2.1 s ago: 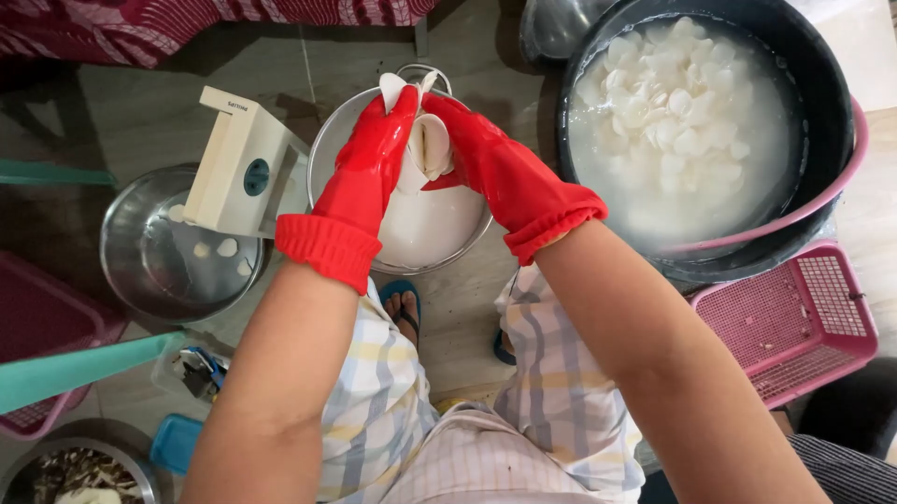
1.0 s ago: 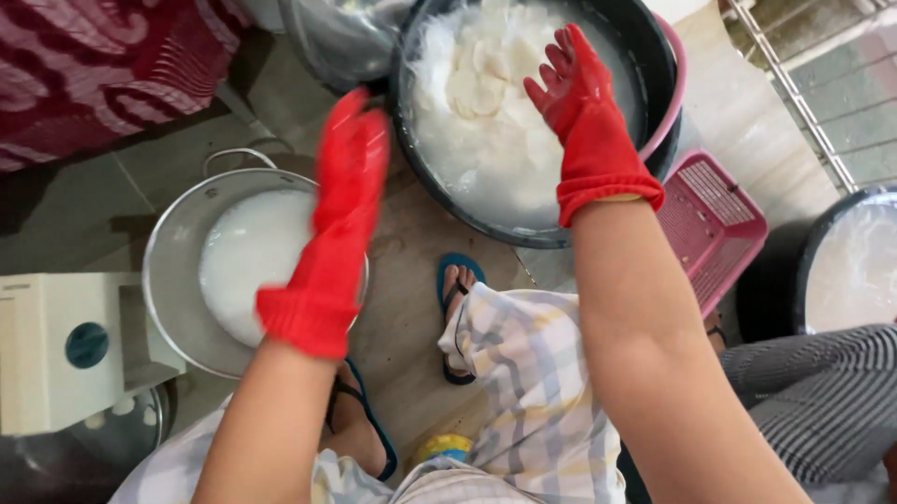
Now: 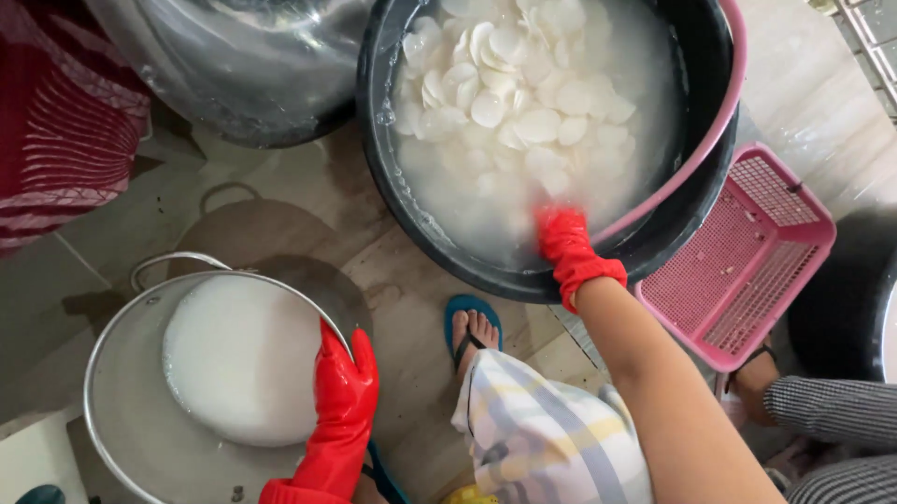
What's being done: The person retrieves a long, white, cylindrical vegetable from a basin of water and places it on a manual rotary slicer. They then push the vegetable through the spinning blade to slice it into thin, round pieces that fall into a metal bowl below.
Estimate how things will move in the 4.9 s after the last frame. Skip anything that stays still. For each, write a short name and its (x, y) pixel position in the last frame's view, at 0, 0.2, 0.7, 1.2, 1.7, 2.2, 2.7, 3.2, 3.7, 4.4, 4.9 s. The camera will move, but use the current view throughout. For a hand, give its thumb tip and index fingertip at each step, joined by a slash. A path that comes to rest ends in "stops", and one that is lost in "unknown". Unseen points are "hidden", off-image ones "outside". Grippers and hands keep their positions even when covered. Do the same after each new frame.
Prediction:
right hand: (539, 234)/(544, 220) (479, 218)/(504, 219) (463, 94)/(490, 58) (494, 202)/(500, 191) (487, 122)/(489, 118) (479, 131)/(498, 103) (486, 176)/(489, 147) (484, 164)/(501, 164) (457, 175)/(479, 167) (486, 157)/(483, 142) (499, 151)/(485, 123)

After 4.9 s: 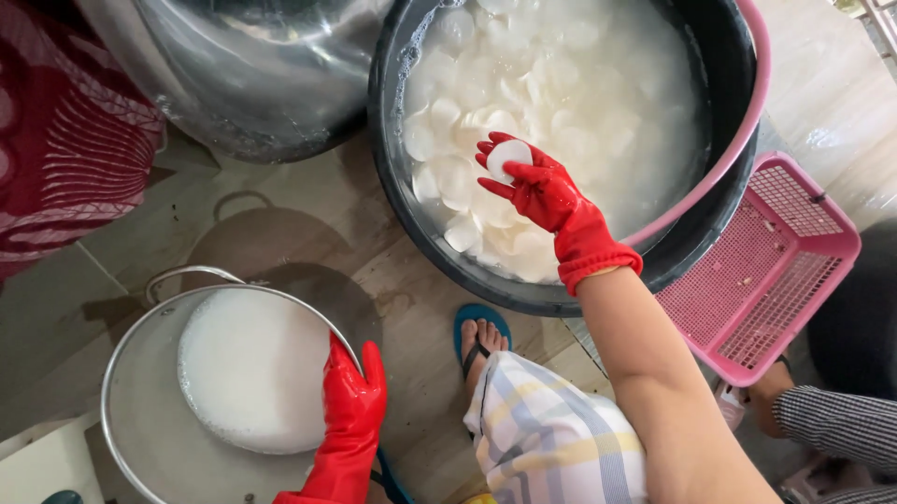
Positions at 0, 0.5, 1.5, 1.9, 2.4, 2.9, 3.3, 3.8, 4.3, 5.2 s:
cream rotary slicer with round metal blade: (53, 468) (53, 468) (53, 468) (53, 468) (53, 468) (53, 468) (53, 468) (97, 431) (31, 473) (177, 413)
left hand: (369, 347)/(338, 320) (369, 348)/(338, 320) (367, 348)/(337, 321) (368, 350)/(336, 322) (367, 348)/(331, 324) (365, 351)/(332, 325) (326, 409)/(293, 363) outside outside outside
right hand: (507, 166)/(493, 137) (491, 159)/(489, 147) (498, 210)/(492, 186) (502, 274)/(514, 251) (506, 223)/(510, 206) (539, 261)/(546, 238) (519, 276)/(532, 235) (555, 348)/(575, 306) (486, 465)/(500, 376) outside

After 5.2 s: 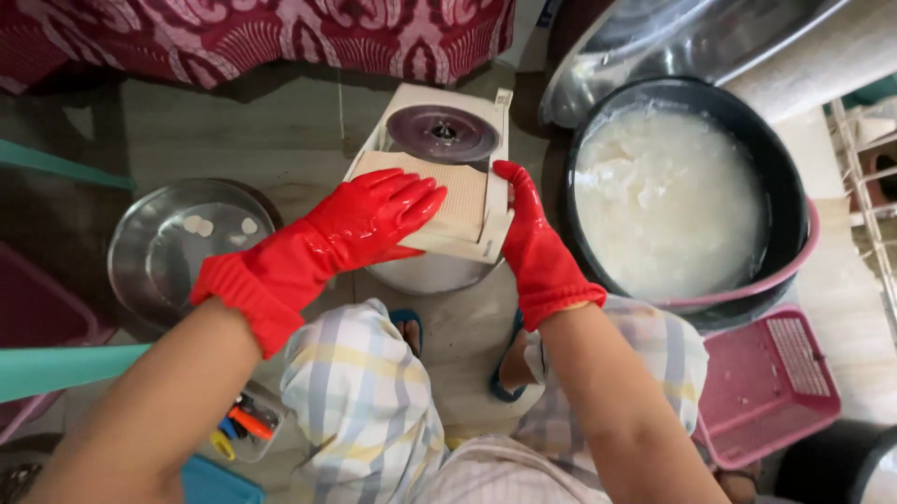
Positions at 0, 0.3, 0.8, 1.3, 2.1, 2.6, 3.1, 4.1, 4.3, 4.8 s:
cream rotary slicer with round metal blade: (435, 174) (432, 191) (434, 197) (424, 203) (429, 199) stops
long white peeled vegetable: hidden hidden hidden hidden hidden hidden (602, 222) (641, 224) (654, 221) (718, 177)
left hand: (428, 250)/(439, 201) (408, 204)/(411, 184) (501, 219)/(488, 176) (510, 221)/(497, 180) stops
right hand: (474, 159)/(466, 171) (473, 204)/(463, 207) (496, 195)/(501, 186) (646, 234)/(656, 237) (618, 267)/(629, 267) (612, 238)/(609, 248) (601, 254)/(623, 231) (637, 262)/(663, 257) (659, 247)/(678, 237) (736, 190)/(750, 194)

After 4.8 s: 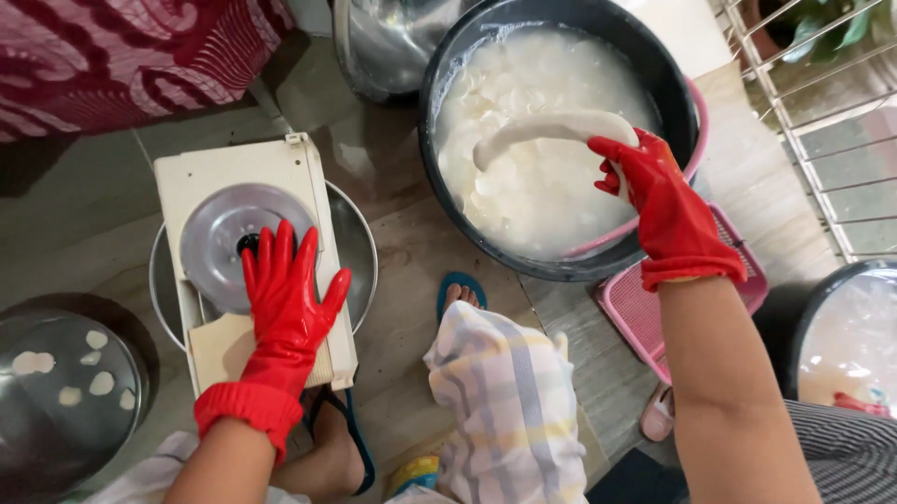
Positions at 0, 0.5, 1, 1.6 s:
long white peeled vegetable: (563, 129) (470, 186) (166, 321) (215, 206)
left hand: (346, 270)/(313, 230) (338, 264)/(281, 219) (256, 366)/(196, 319) (264, 297)/(203, 288)
right hand: (584, 143)/(604, 137) (497, 229)/(467, 145) (190, 322)/(102, 292) (312, 332)/(323, 285)

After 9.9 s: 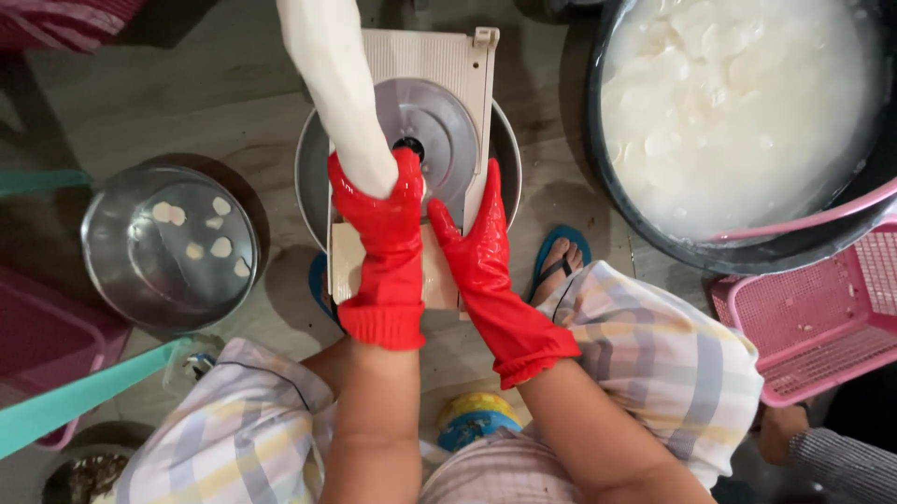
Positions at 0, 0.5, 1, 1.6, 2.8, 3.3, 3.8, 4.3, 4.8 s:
long white peeled vegetable: (341, 84) (344, 101) (350, 113) (339, 83) (335, 90) (336, 84) (346, 89) (349, 100) (349, 116)
left hand: (399, 169)/(356, 164) (397, 172)/(348, 164) (405, 183)/(356, 173) (396, 204)/(365, 195) (407, 171)/(348, 165) (394, 146)/(338, 153) (394, 168)/(361, 157) (401, 172)/(354, 162) (396, 187)/(352, 183)

